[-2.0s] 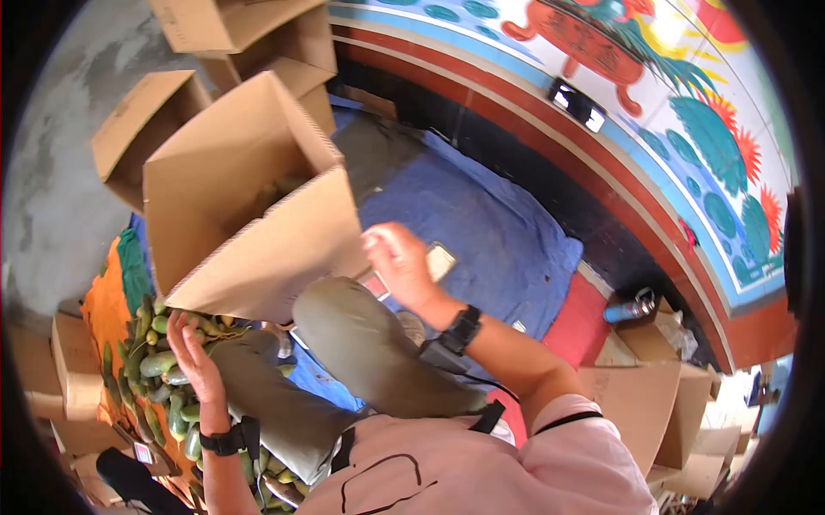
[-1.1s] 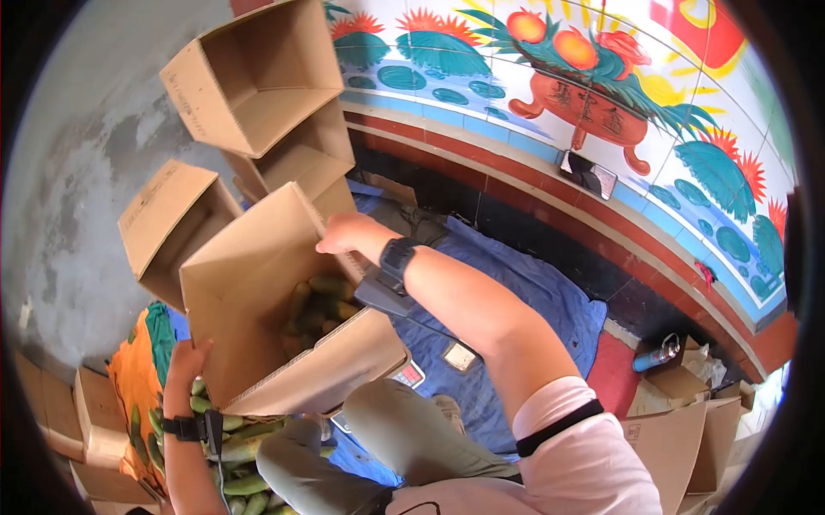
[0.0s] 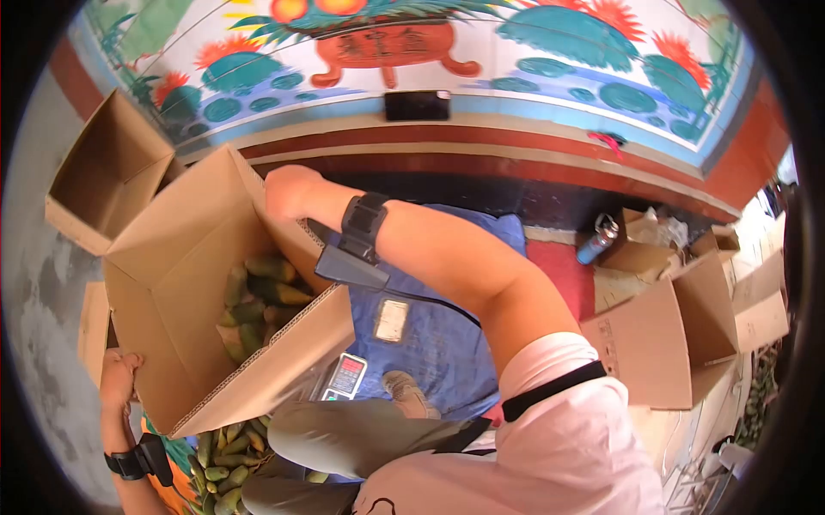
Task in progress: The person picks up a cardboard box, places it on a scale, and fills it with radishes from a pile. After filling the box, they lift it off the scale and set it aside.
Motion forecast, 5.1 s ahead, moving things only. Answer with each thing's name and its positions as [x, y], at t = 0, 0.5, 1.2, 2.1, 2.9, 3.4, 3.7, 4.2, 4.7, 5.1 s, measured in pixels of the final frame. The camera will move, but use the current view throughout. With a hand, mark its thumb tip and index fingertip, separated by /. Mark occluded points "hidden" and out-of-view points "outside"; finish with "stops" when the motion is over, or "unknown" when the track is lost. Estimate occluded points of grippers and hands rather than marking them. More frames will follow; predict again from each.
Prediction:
cardboard box with radishes: [226, 296] [456, 265] [534, 284] [528, 280] [535, 281] stops
left hand: [136, 356]/[139, 364] [359, 317]/[355, 324] [419, 353]/[418, 361] [262, 453]/[247, 443] [256, 445]/[247, 439] [253, 444]/[250, 442] [253, 447]/[249, 445] [256, 449]/[251, 447] [258, 452]/[252, 453] [259, 466]/[253, 463]
right hand: [284, 204]/[285, 207] [562, 242]/[558, 241] [607, 276]/[607, 275] [612, 317]/[613, 312] [610, 395]/[613, 389] [607, 432]/[610, 430] [626, 374]/[630, 363] [643, 375]/[647, 366] [573, 396]/[577, 391] [417, 388]/[415, 379]

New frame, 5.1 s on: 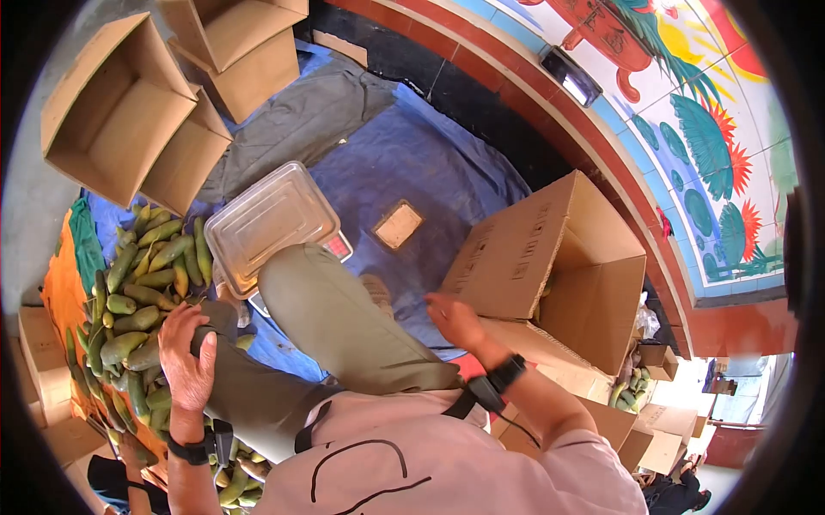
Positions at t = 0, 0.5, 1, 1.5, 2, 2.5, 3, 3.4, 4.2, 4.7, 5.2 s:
cardboard box with radishes: [548, 277] [552, 282] [573, 331] [580, 324] [583, 324] [548, 348] stops
left hand: [216, 333]/[200, 322] [201, 347]/[191, 334] [207, 341]/[196, 330] [200, 339]/[192, 332] [206, 325]/[196, 322] [213, 327]/[201, 320] [201, 344]/[189, 336] [193, 355]/[181, 348] [162, 346]/[155, 336] [186, 348]/[179, 342] [167, 336]/[161, 328]
right hand: [430, 309]/[428, 299] [463, 312]/[465, 305] [507, 392]/[508, 389] [487, 311]/[491, 304] [514, 332]/[518, 326] [520, 341]/[523, 337] [409, 207]/[410, 194] [287, 131]/[290, 124] outside outside outside

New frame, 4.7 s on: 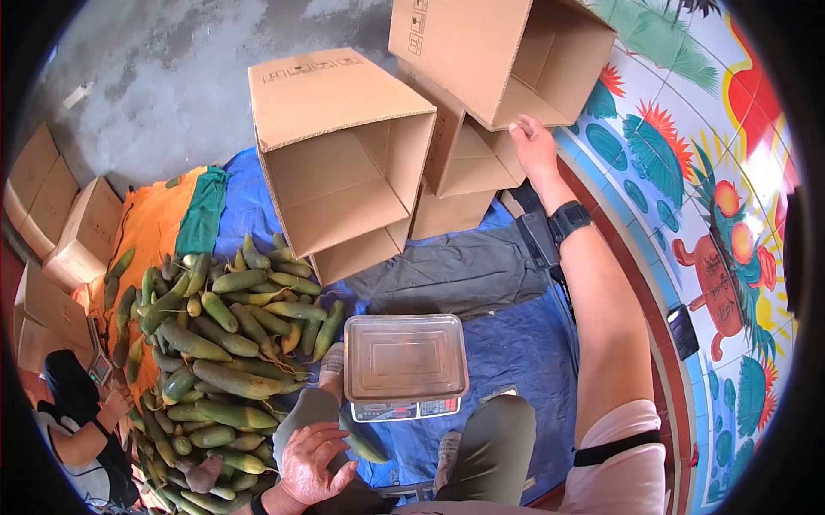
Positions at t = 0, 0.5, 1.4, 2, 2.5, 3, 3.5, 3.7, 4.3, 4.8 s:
open cardboard box: [503, 54] [498, 45] [659, 195] [582, 337] [490, 401] [447, 425] [481, 380] [487, 368] [468, 365] [460, 375]
left hand: [359, 462]/[344, 449] [359, 454]/[346, 438] [369, 456]/[356, 446] [377, 451]/[369, 434] [460, 471]/[448, 409] [419, 435]/[369, 365] [387, 411]/[370, 357] [366, 393]/[352, 345] [302, 409]/[299, 365] [298, 419]/[300, 362]
right hand: [511, 124]/[520, 114] [484, 87]/[493, 92] [773, 308]/[765, 284] [687, 353]/[677, 342] [551, 344]/[546, 338] [400, 403]/[394, 367] [515, 392]/[532, 380] [495, 397]/[512, 390] [482, 406]/[486, 405] [484, 406]/[494, 401]

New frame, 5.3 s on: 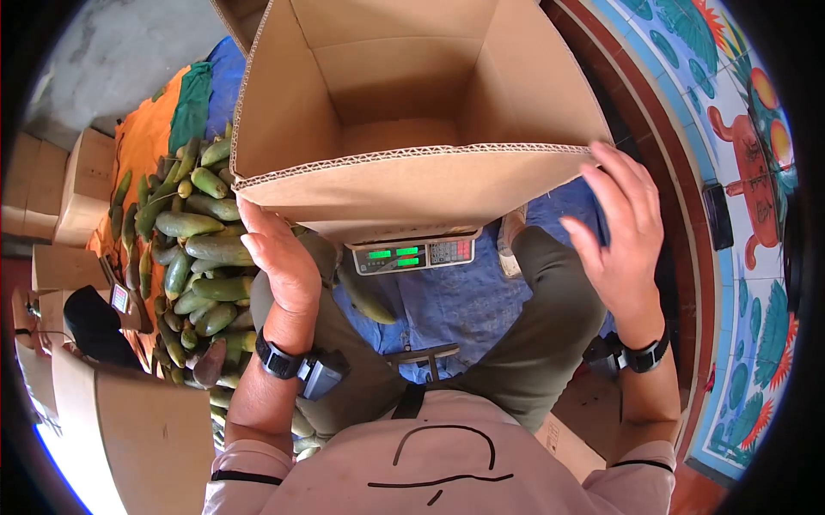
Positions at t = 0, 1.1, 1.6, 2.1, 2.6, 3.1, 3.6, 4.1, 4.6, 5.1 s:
open cardboard box: [412, 122] [423, 99] [421, 102] [418, 107] [412, 118] [385, 103] [385, 103] [385, 103] [385, 103] [364, 94]
dark green radish: [367, 295] [367, 295] [367, 295] [367, 295] [367, 295] [367, 295] [357, 288] [387, 308] [541, 253] [377, 108]
left hand: [239, 237]/[241, 173] [255, 230]/[256, 186] [275, 257]/[246, 193] [282, 252]/[251, 175] [276, 236]/[247, 166] [227, 240]/[232, 182] [267, 219]/[268, 183] [279, 220]/[266, 177] [305, 237]/[214, 171] [316, 227]/[282, 199]
right hand: [572, 220]/[587, 167] [608, 174]/[607, 127] [605, 162]/[598, 120] [611, 164]/[602, 122] [608, 187]/[622, 141] [387, 311]/[379, 305] [382, 317]/[372, 306] [396, 313]/[383, 307] [705, 361]/[675, 227] [403, 103]/[381, 91]

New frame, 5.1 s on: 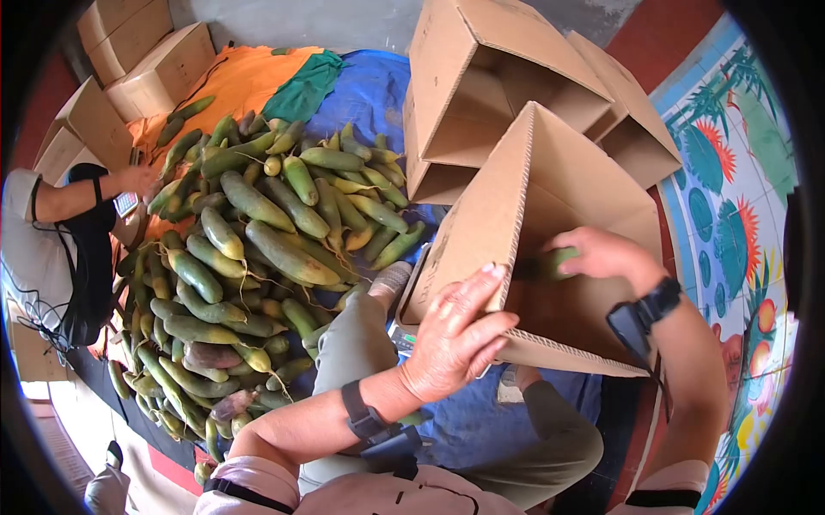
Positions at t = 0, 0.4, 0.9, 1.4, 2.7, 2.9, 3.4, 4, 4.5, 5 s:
open cardboard box: [541, 245] [528, 240] [554, 252] [546, 279] [531, 285] [544, 272] [564, 254] [558, 253] [552, 253] [550, 252]
dark green radish: [548, 264] [527, 279] [506, 295] [488, 307] stops
green radish with pale tip: [415, 417] [415, 417] [415, 417] [404, 411] [391, 406] [416, 410] [661, 414] [573, 322] hidden hidden
left hand: [497, 339]/[508, 315] [500, 343]/[512, 319] [490, 335]/[500, 312] [502, 337]/[502, 292] [499, 339]/[470, 275] [500, 340]/[486, 290] [508, 342]/[502, 297] unknown
right hand: [561, 269]/[545, 245] [505, 286]/[495, 281] [597, 366]/[599, 361] [426, 420]/[424, 417] [407, 423]/[411, 414] [424, 420]/[431, 409] [704, 445]/[691, 410] [587, 328]/[588, 309] [605, 355]/[603, 343] [621, 399]/[634, 372]

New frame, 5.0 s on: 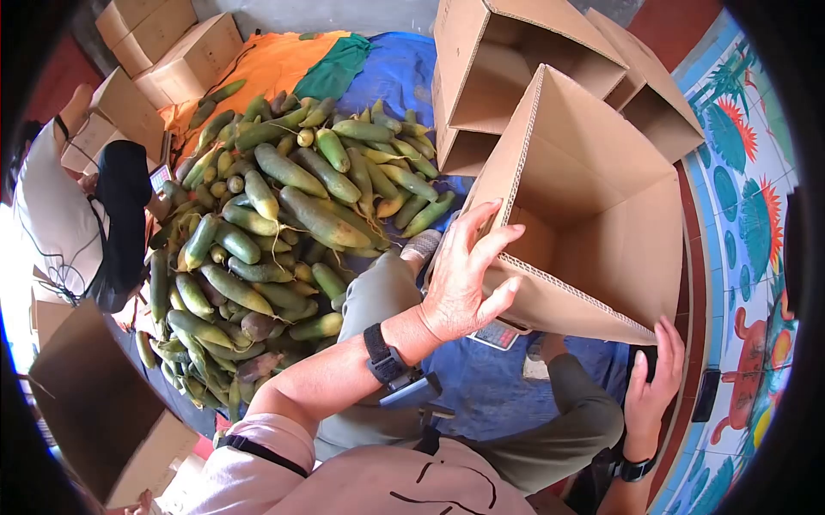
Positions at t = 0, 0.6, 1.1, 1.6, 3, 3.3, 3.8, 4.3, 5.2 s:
green radish with yellow tip: [251, 220] [251, 220] [249, 219] [260, 257] [689, 323] [617, 295] hidden hidden hidden
left hand: [516, 278]/[513, 220] [330, 233]/[317, 212] [282, 229]/[285, 233] [229, 203]/[231, 217] [537, 325]/[565, 277] [528, 322]/[561, 277] [525, 322]/[564, 286] [363, 262]/[361, 230] [349, 295]/[335, 306]
right hand: [646, 357]/[658, 325] [613, 393]/[623, 377] [613, 392]/[622, 376] [614, 392]/[620, 379] [683, 362]/[695, 331] [621, 309]/[638, 291] [623, 295]/[625, 296] [641, 365]/[661, 338] [618, 391]/[627, 373]

